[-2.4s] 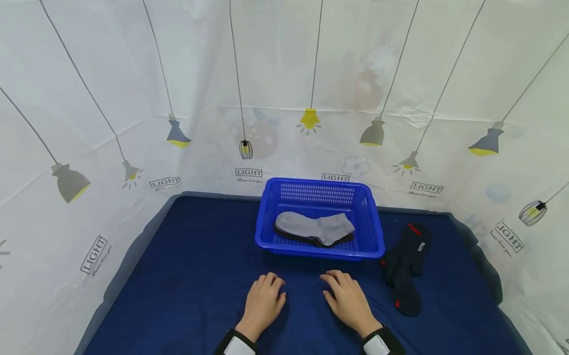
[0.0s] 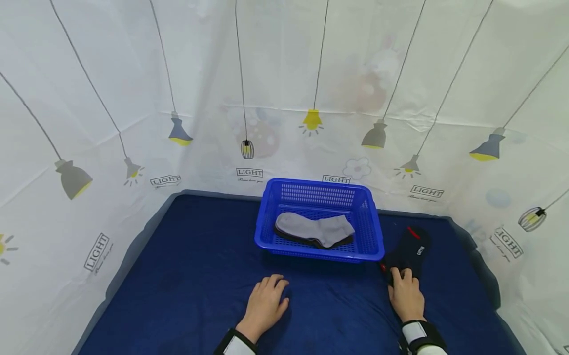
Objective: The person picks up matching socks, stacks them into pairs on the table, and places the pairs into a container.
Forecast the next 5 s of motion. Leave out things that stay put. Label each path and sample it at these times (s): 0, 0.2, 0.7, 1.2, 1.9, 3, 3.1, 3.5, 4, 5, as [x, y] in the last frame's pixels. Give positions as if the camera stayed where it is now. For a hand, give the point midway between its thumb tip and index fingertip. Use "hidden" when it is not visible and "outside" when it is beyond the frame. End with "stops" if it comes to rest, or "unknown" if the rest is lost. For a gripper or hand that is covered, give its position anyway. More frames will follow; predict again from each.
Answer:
dark sock with red markings: [397, 287] [396, 287] [386, 285] [368, 283] [338, 281] [304, 280] [304, 280] [308, 285] [311, 285] [316, 284]
left hand: [289, 285] [289, 284] [289, 285] [287, 286] [286, 287] [282, 287] [282, 287] [283, 288] [285, 287] [302, 281]
right hand: [386, 272] [386, 273] [378, 274] [360, 274] [332, 274] [302, 273] [302, 274] [306, 276] [309, 282] [329, 286]

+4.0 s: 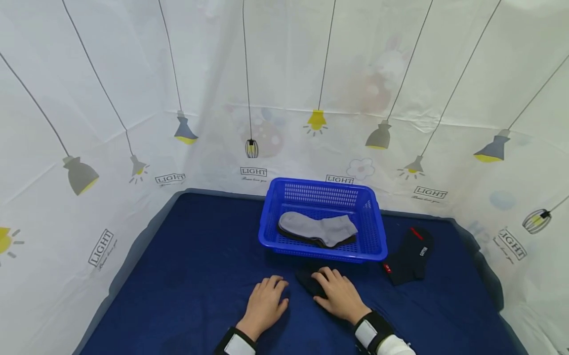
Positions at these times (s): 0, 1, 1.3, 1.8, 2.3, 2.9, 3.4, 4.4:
left hand: [288, 286] [305, 280] [307, 280] [308, 280] [306, 282] [294, 278] stops
right hand: [312, 281] [331, 286] [330, 289] [330, 291] [331, 290] [337, 280] stops

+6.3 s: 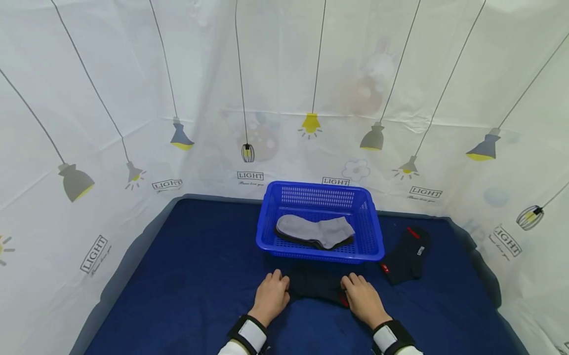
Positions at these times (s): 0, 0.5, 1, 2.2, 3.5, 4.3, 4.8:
dark sock with red markings: [315, 286] [313, 291] [313, 291] [317, 290] [314, 290] [318, 292] [320, 297]
left hand: [286, 286] [280, 287] [280, 286] [300, 291] [309, 290] [315, 294] [315, 294]
right hand: [343, 284] [344, 285] [344, 285] [335, 292] [317, 302] [316, 304] [325, 284]

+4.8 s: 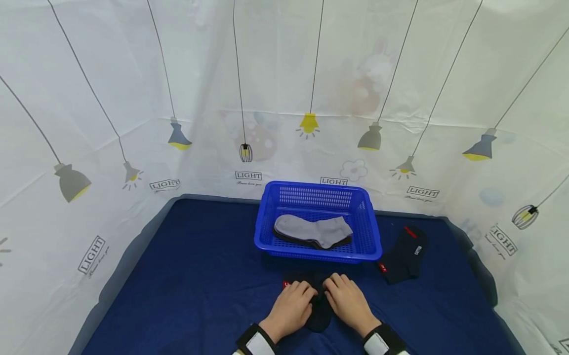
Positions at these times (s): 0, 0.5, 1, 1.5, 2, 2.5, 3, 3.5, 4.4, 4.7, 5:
left hand: [313, 293] [318, 312] [310, 310] [305, 307] [300, 303] [294, 296] [293, 293] [296, 297] [293, 300] [290, 299] [287, 298]
right hand: [323, 284] [320, 279] [323, 284] [327, 293] [325, 293] [323, 295] [322, 297] [321, 288] [324, 290] [329, 291] [331, 293]

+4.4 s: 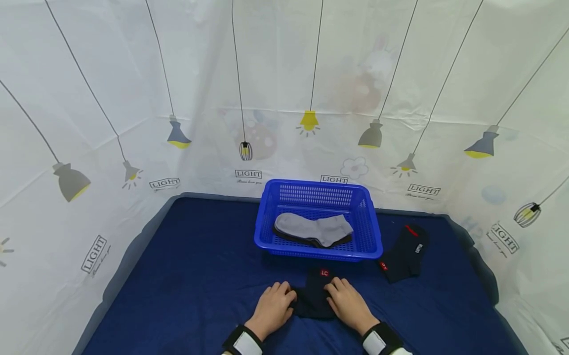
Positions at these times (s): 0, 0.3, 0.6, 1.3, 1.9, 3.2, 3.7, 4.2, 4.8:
left hand: [294, 299] [290, 298] [287, 297] [283, 291] [279, 289] [278, 286] [282, 286] stops
right hand: [325, 288] [329, 290] [331, 291] [333, 290] [338, 283] [346, 284] [326, 291] [325, 293] [344, 280]

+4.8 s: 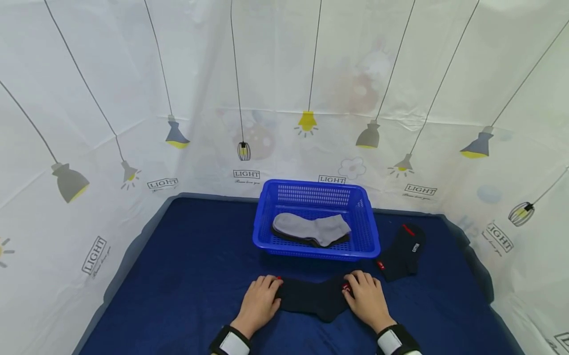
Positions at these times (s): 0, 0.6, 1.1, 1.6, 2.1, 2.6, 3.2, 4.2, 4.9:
dark sock with red markings: [402, 253] [402, 253] [404, 249] [404, 249] [405, 249] [406, 254] [405, 261] [393, 271] [381, 272]
right hand: [342, 279] [360, 267] [372, 261] [377, 259] [380, 259] [385, 263] [383, 269] [367, 282] [355, 282]

